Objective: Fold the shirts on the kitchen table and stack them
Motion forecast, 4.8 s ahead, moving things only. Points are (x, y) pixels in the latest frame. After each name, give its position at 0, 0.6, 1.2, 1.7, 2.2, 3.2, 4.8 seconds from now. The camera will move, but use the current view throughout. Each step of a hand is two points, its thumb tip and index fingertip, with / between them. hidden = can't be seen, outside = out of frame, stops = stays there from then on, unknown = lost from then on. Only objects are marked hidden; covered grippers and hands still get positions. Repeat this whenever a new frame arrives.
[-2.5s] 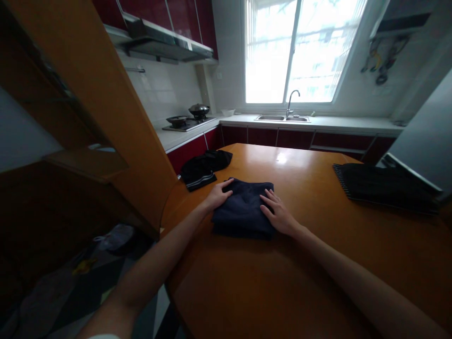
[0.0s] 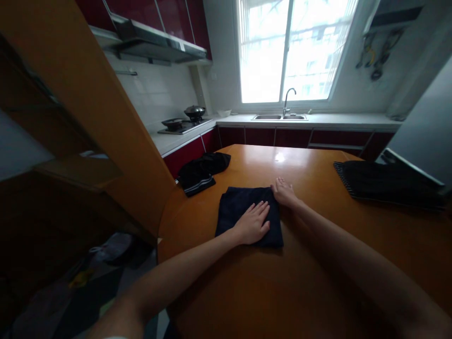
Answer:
left hand: (270, 223)/(273, 207) (247, 199)/(245, 189) (260, 236)/(269, 212) (245, 245)/(267, 218) (246, 246)/(268, 220) (247, 239)/(261, 222) (234, 203)/(229, 198)
right hand: (271, 187)/(274, 180) (267, 213)/(273, 198) (272, 245)/(260, 219) (285, 245)/(266, 219) (287, 248)/(261, 229) (259, 208)/(259, 199) (266, 210)/(267, 206)

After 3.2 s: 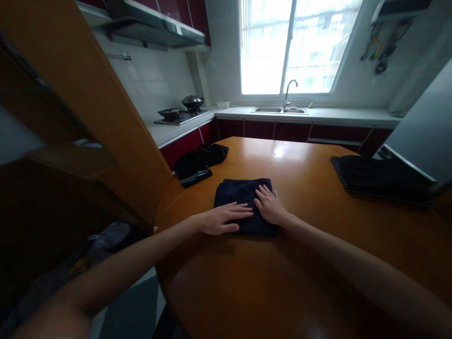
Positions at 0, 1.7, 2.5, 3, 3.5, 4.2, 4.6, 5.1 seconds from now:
folded navy shirt: (244, 203) (242, 203) (353, 176) (389, 159) (383, 166) (378, 169) stops
left hand: (242, 227)/(255, 211) (229, 194)/(224, 189) (324, 173)/(314, 153) (361, 157)/(352, 140) (352, 163)/(345, 151) (378, 164)/(367, 156) (363, 155)/(356, 148) (301, 175)/(299, 167)
right hand: (254, 199)/(254, 190) (261, 200)/(261, 197) (375, 174)/(370, 168) unknown

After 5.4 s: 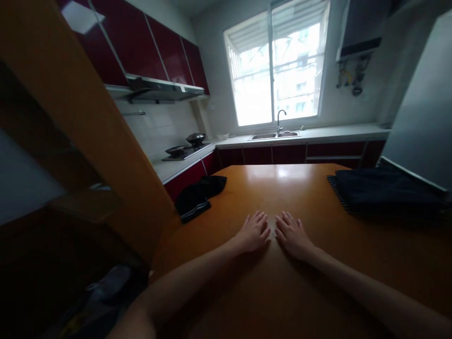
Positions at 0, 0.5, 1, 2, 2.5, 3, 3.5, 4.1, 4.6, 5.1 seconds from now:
black polo shirt with striped sleeve: (197, 193) (197, 193) (201, 193) (220, 208) (228, 209) (228, 210) (228, 209) (287, 215) stops
left hand: (271, 229)/(269, 215) (262, 236)/(261, 222) (210, 208)/(205, 203) (255, 229)/(260, 222) (190, 205)/(190, 209) (197, 207)/(194, 206) (196, 191)/(196, 187) (320, 252)/(325, 250) (254, 237)/(264, 222) (236, 224)/(238, 218)
right hand: (277, 229)/(275, 218) (271, 239)/(272, 225) (272, 239)/(273, 226) (272, 232)/(269, 220) (263, 249)/(257, 235) (263, 249)/(257, 236) (262, 245)/(257, 236) (342, 199)/(336, 197) (313, 211)/(308, 211) (301, 254)/(298, 236)

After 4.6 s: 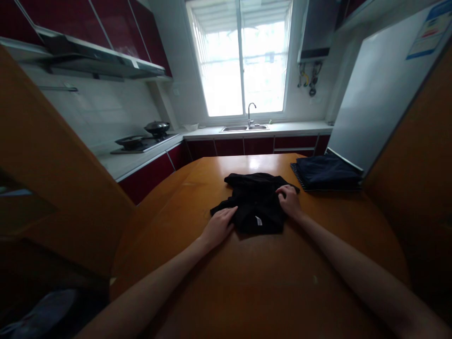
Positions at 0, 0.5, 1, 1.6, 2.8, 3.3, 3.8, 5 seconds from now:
black polo shirt with striped sleeve: (256, 200) (257, 199) (256, 200) (249, 204) (235, 228) (235, 226) (236, 225) (237, 217)
left hand: (230, 223)/(239, 209) (212, 215)/(214, 209) (214, 213)/(213, 211) (185, 199)/(190, 196) (177, 214)/(173, 215) unknown
right hand: (280, 194)/(276, 194) (271, 230)/(269, 216) (275, 231)/(269, 218) (284, 231)/(275, 231) (283, 216)/(288, 218) (309, 196)/(310, 199) (306, 205)/(308, 205) (252, 155)/(254, 158)

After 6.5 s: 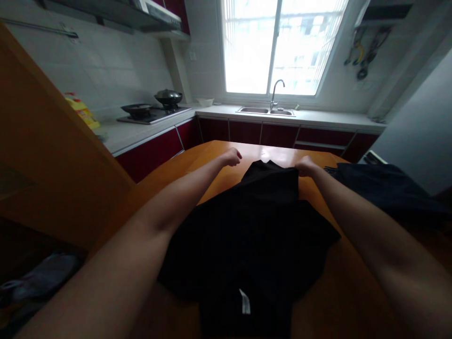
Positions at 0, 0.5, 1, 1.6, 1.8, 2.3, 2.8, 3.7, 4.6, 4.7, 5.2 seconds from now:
black polo shirt with striped sleeve: (251, 231) (250, 231) (245, 218) (243, 226) (244, 221) (244, 221) (244, 222) (261, 251) (261, 255) stops
left hand: (247, 162)/(245, 158) (250, 180)/(247, 175) (228, 123)/(227, 121) (222, 164)/(223, 155) (194, 195)/(198, 186) (172, 294)/(185, 285) (168, 297)/(183, 297) (134, 264)/(129, 258) (119, 284)/(117, 262) (124, 319)/(131, 289) outside
right hand: (288, 160)/(291, 158) (274, 169)/(278, 164) (287, 142)/(292, 141) (280, 169)/(282, 163) (295, 184)/(292, 182) (328, 258)/(316, 253) (337, 262)/(327, 263) (381, 279)/(386, 283) (421, 295)/(420, 292) (424, 328)/(416, 317) outside

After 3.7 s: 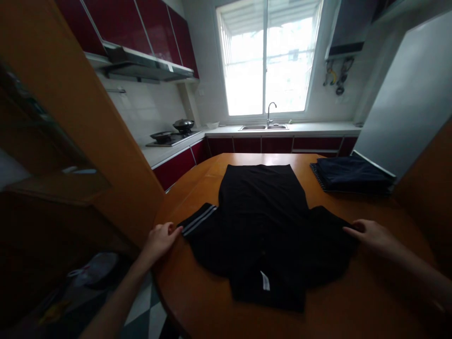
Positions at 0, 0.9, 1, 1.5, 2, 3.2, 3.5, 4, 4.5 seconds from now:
left hand: (182, 225)/(176, 226) (178, 230)/(174, 221) (185, 243)/(186, 230) (230, 278)/(247, 271) (242, 272)/(251, 262) (252, 196)/(249, 189) (254, 187)/(252, 181) (252, 174)/(251, 170) (242, 170)/(239, 166)
right hand: (344, 226)/(350, 230) (363, 226)/(365, 226) (356, 236)/(355, 234) (304, 284)/(292, 283) (303, 273)/(292, 263) (276, 201)/(278, 192) (268, 187)/(269, 181) (269, 173)/(271, 168) (279, 167)/(284, 163)

